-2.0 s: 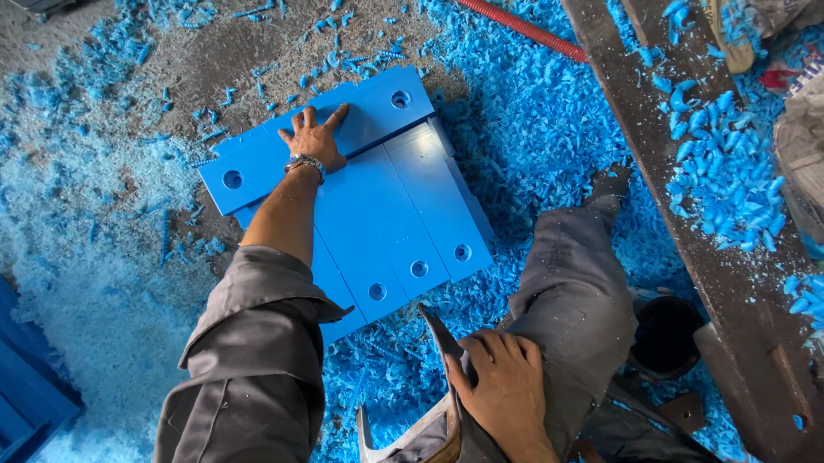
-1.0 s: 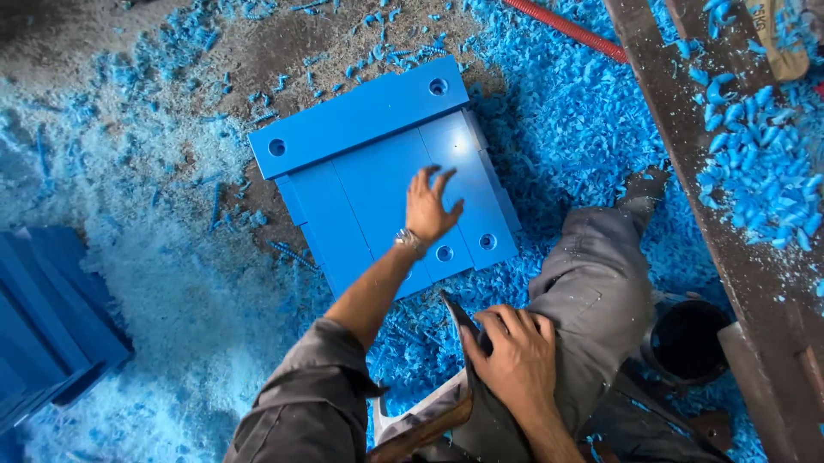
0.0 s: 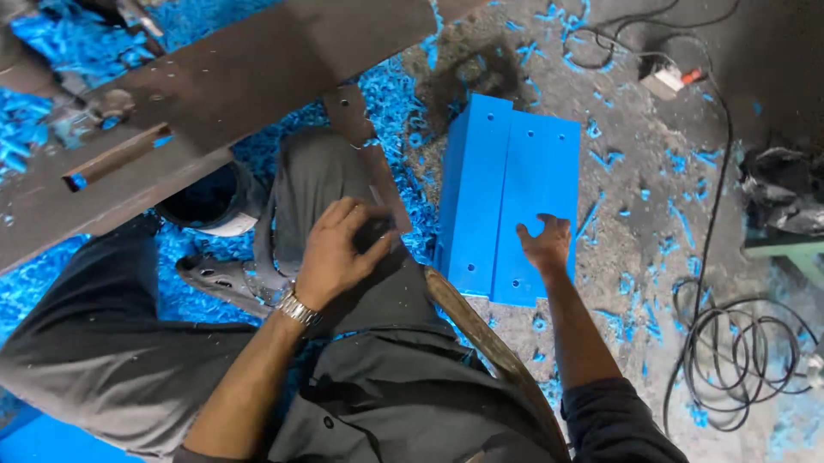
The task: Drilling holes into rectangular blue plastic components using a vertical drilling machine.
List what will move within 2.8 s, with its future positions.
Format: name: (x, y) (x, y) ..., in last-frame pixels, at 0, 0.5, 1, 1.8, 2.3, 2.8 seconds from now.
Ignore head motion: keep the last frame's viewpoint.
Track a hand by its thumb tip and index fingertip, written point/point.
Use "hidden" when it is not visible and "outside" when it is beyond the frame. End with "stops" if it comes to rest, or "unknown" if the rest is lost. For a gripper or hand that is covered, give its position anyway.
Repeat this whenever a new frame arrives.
blue plastic plate with two holes: (524, 208) (524, 208) (534, 211) (410, 244) (131, 300) (91, 283)
left hand: (389, 238)/(381, 215) (440, 219)/(437, 202) (444, 221)/(443, 204) (423, 297)/(464, 217) (187, 333)/(92, 239) (151, 309)/(37, 225)
right hand: (515, 229)/(536, 216) (490, 241)/(541, 219) (503, 236)/(561, 223) (476, 305)/(466, 228) (291, 41)/outside outside

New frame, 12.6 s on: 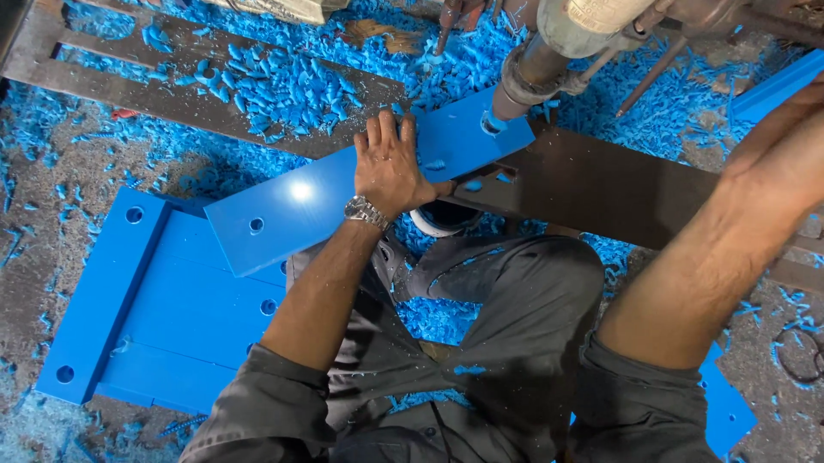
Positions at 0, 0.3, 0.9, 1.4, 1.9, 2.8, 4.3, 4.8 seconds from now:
drill press feed handle with metal spokes: (708, 26) (702, 22) (708, 24) (714, 25) (718, 17) hidden (713, 45) (693, 31)
right hand: outside outside/(819, 74) unknown

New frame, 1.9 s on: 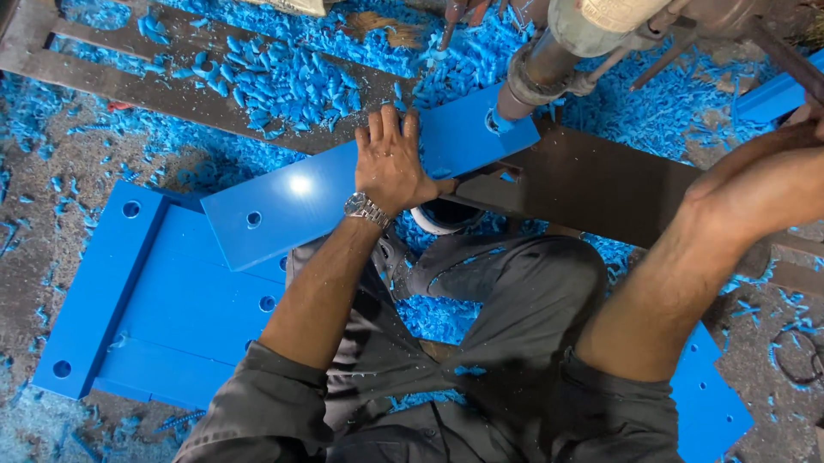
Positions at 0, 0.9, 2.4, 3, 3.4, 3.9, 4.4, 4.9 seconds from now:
blue plastic plate with two holes: (372, 174) (373, 178) (380, 180) (379, 183) (365, 232) (407, 295) (426, 302) (426, 300)
drill press feed handle with metal spokes: (731, 23) hidden (723, 51) (705, 37) (668, 94) (668, 94) hidden hidden
left hand: (451, 189)/(408, 111) (453, 191)/(411, 113) (458, 194)/(413, 117) (454, 196)/(413, 121) (437, 254)/(418, 169) (472, 337)/(487, 256) (486, 349)/(516, 274) (485, 349)/(516, 273)

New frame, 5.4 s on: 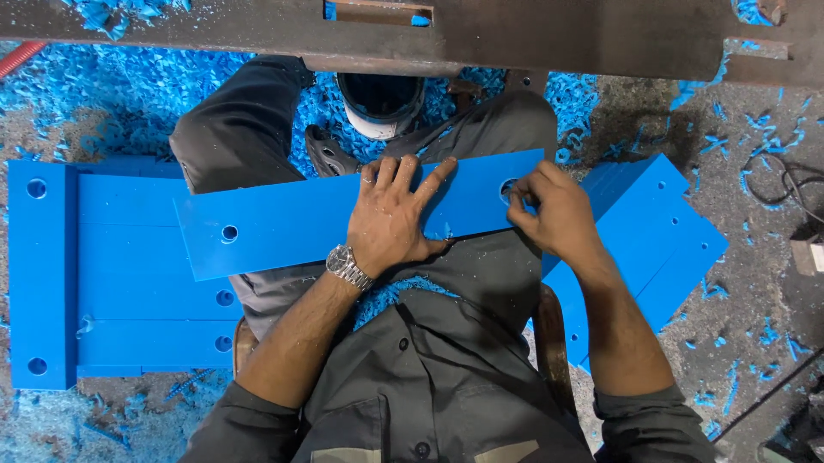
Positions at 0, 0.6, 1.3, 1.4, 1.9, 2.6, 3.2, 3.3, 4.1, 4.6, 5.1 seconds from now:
right hand: (514, 201)/(522, 193) (508, 203)/(510, 192) (516, 221)/(509, 202) (519, 220)/(508, 201) (502, 193)/(499, 177) (512, 207)/(510, 195) (504, 207)/(509, 196) (503, 209)/(509, 197) (501, 208)/(508, 200) (581, 187)/(588, 174) (524, 219)/(520, 201)

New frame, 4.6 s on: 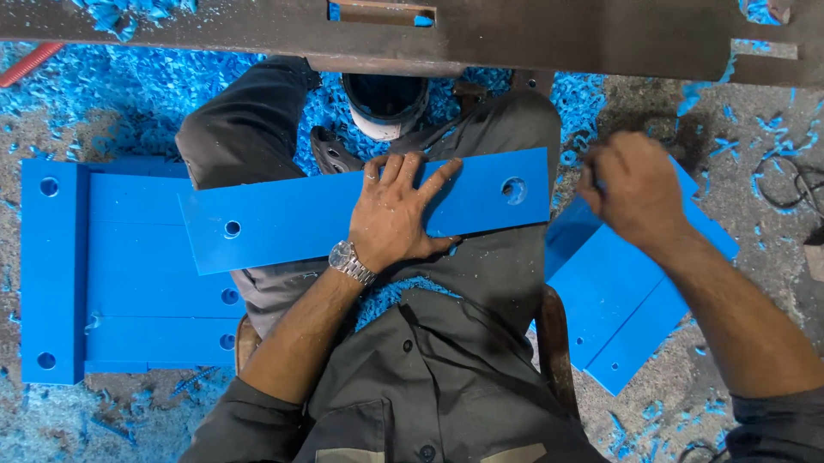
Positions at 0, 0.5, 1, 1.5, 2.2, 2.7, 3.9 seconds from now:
blue plastic plate with two holes: (369, 210) (368, 210) (371, 211) (374, 211) (373, 212) (365, 212) (212, 76)
left hand: (451, 244)/(455, 156) (453, 246)/(455, 159) (453, 246)/(457, 162) (457, 246)/(462, 163) (454, 245)/(459, 165) (458, 231)/(453, 162) (284, 245)/(155, 192)
right hand: (579, 183)/(587, 170) (523, 215)/(519, 197) (540, 205)/(532, 187) (508, 169)/(514, 155) (535, 177)/(537, 167) (567, 214)/(581, 207) (287, 107)/(311, 63)

